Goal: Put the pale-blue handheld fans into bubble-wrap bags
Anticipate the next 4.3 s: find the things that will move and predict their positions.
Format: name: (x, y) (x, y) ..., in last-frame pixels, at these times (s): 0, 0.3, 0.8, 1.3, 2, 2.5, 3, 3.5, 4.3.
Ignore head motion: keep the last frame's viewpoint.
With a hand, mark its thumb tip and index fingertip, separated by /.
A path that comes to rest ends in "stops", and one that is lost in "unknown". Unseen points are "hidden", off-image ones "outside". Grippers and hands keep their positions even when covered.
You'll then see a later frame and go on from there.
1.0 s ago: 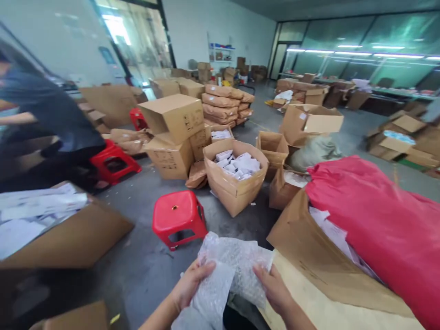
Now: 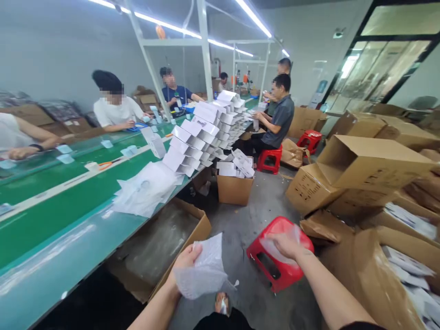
bunch of bubble-wrap bags: (203, 270) (213, 214) (206, 188) (211, 173) (178, 155) (162, 160) (159, 163) (138, 170) (143, 178)
bubble-wrap bag: (282, 246) (239, 205) (210, 175) (219, 173) (194, 152) hidden hidden hidden hidden
bubble-wrapped pale-blue fan: hidden (134, 189) (134, 189) (134, 189) (134, 189) (134, 189) (129, 187) (118, 194) (133, 195)
left hand: (202, 244)/(204, 250) (204, 186)/(205, 195) (194, 172)/(191, 184) (195, 172)/(185, 170) (182, 152)/(182, 151) (168, 175)/(168, 172) (137, 179)/(130, 183) (125, 190)/(118, 193) (129, 200)/(121, 194)
right hand: (271, 235)/(264, 225) (240, 193)/(234, 193) (209, 165)/(210, 167) (213, 174)/(210, 173) (184, 143)/(182, 153) (169, 158)/(158, 157) (160, 158)/(171, 157) (138, 166)/(143, 166) (144, 173)/(145, 174)

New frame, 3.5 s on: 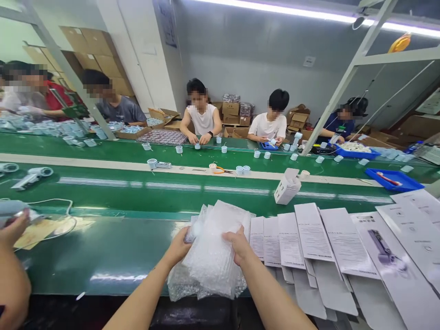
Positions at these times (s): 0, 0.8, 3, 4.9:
bubble-wrapped pale-blue fan: (195, 229) (202, 242) (197, 247) (197, 247)
left hand: (197, 241)/(195, 230) (191, 254)/(197, 231) unknown
right hand: (225, 235)/(235, 223) (228, 234)/(228, 235) (213, 318)/(217, 300) (158, 239)/(170, 223)

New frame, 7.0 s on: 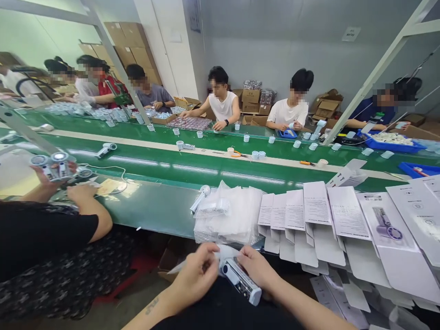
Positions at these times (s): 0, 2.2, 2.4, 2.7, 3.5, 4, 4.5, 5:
pale-blue handheld fan: (237, 275) hidden (123, 200) (135, 197) (154, 206) hidden hidden hidden
bubble-wrap bag: (203, 258) hidden (118, 200) (135, 197) (154, 206) hidden hidden hidden
small white product box: (266, 213) (185, 185) (160, 215) (167, 216) (154, 210) (210, 162) (217, 162) (217, 162)
pale-blue handheld fan: (200, 199) (200, 199) (200, 199) (200, 199) (200, 199) (200, 199) (192, 193) (281, 215)
right hand: (238, 255)/(241, 261) (193, 184)/(182, 170) (161, 200)/(155, 200) (162, 200)/(160, 204) (154, 220)/(150, 202) (203, 165)/(208, 156) (212, 180)/(215, 186) (283, 205)/(272, 207)

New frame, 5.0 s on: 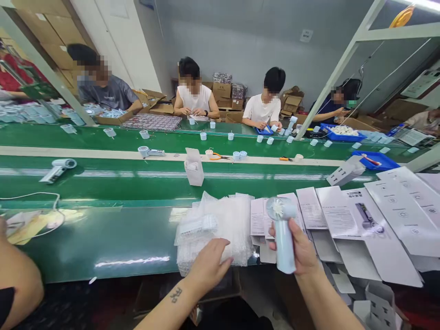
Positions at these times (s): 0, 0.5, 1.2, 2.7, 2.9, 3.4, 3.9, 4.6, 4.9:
pale-blue handheld fan: (283, 231) (253, 254) (260, 255) (251, 286) (257, 289) (265, 294) (277, 308) (288, 321) outside
bubble-wrap bag: hidden (229, 231) (232, 225) (227, 264) (236, 260) (242, 258) (244, 261) (272, 286) outside
left hand: (224, 256)/(226, 246) (233, 221)/(228, 224) (234, 218)/(230, 213) (230, 244)/(222, 243) (233, 258)/(228, 241) (229, 264)/(228, 271) (247, 292)/(256, 295) (257, 320)/(268, 320) (274, 327)/(280, 328)
right hand: (285, 220)/(272, 222) (256, 243)/(244, 242) (256, 256)/(247, 237) (247, 272)/(239, 244) (251, 274)/(240, 247) (259, 270)/(248, 259) (263, 279)/(255, 261) (293, 307)/(297, 316) outside

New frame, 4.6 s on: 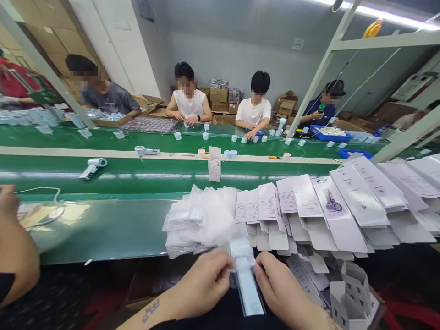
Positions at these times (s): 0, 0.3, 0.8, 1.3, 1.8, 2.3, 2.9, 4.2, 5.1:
pale-blue handheld fan: (245, 273) (245, 286) (229, 238) (193, 220) (197, 192) (205, 176) hidden hidden hidden
bubble-wrap bag: (239, 252) (247, 285) (231, 238) (187, 220) (195, 192) (205, 175) (211, 178) hidden hidden
small white product box: (242, 208) (242, 208) (258, 209) (247, 193) (206, 200) (207, 199) (208, 191) (203, 165) (203, 165)
pale-blue handheld fan: hidden hidden hidden hidden hidden hidden (167, 197) (174, 207) (228, 226)
left hand: (222, 276)/(231, 276) (231, 275)/(237, 277) (233, 248)/(237, 248) (174, 225)/(171, 221) (184, 197)/(188, 196) (197, 171)/(201, 170) (207, 195)/(206, 189) (168, 208)/(166, 208) (215, 217)/(216, 219)
right hand: (253, 266)/(257, 276) (264, 283)/(272, 294) (261, 234)/(253, 229) (259, 184)/(256, 185) (213, 193)/(215, 196) (219, 183)/(222, 186) (217, 180)/(220, 186) (190, 198)/(191, 203) (228, 218)/(223, 214)

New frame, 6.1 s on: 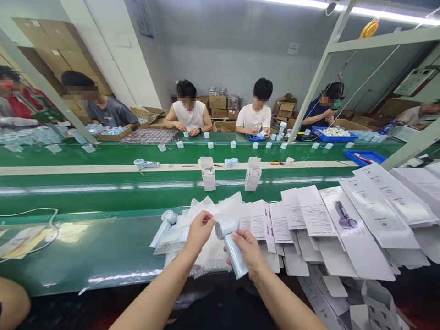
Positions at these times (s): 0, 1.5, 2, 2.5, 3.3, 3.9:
pale-blue handheld fan: (232, 246) (239, 255) (235, 256) (226, 245) (142, 252) (81, 257)
bubble-wrap bag: (223, 216) (240, 240) (233, 252) (224, 249) (135, 256) (71, 261)
small white product box: hidden (303, 231) (303, 231) (286, 224) (87, 243) (104, 274)
left hand: (212, 221)/(214, 224) (209, 259)/(212, 244) (228, 275)/(232, 230) (215, 232)/(214, 226) unknown
right hand: (233, 231)/(235, 233) (258, 269)/(262, 270) (254, 247)/(258, 243) (320, 243)/(311, 240) (124, 220)/(124, 220) (121, 245)/(127, 249)

